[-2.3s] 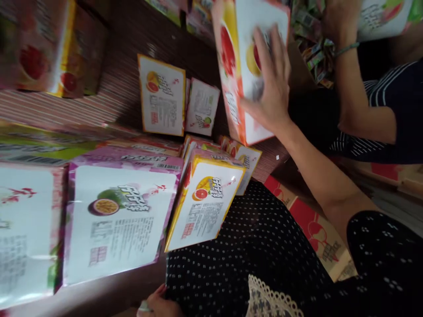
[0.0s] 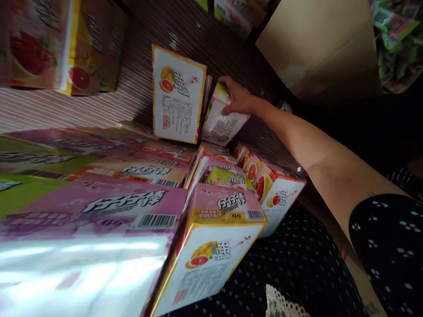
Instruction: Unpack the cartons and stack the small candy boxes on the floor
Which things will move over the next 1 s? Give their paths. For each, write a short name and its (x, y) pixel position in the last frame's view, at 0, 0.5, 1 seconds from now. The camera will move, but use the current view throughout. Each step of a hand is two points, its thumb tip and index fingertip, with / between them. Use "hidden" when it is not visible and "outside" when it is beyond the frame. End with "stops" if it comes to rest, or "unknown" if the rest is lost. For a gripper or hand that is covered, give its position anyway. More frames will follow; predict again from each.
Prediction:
pink and green guava candy box: (223, 116) (216, 136) hidden
right hand: (224, 115)/(217, 84) (209, 148)/(199, 114) unknown

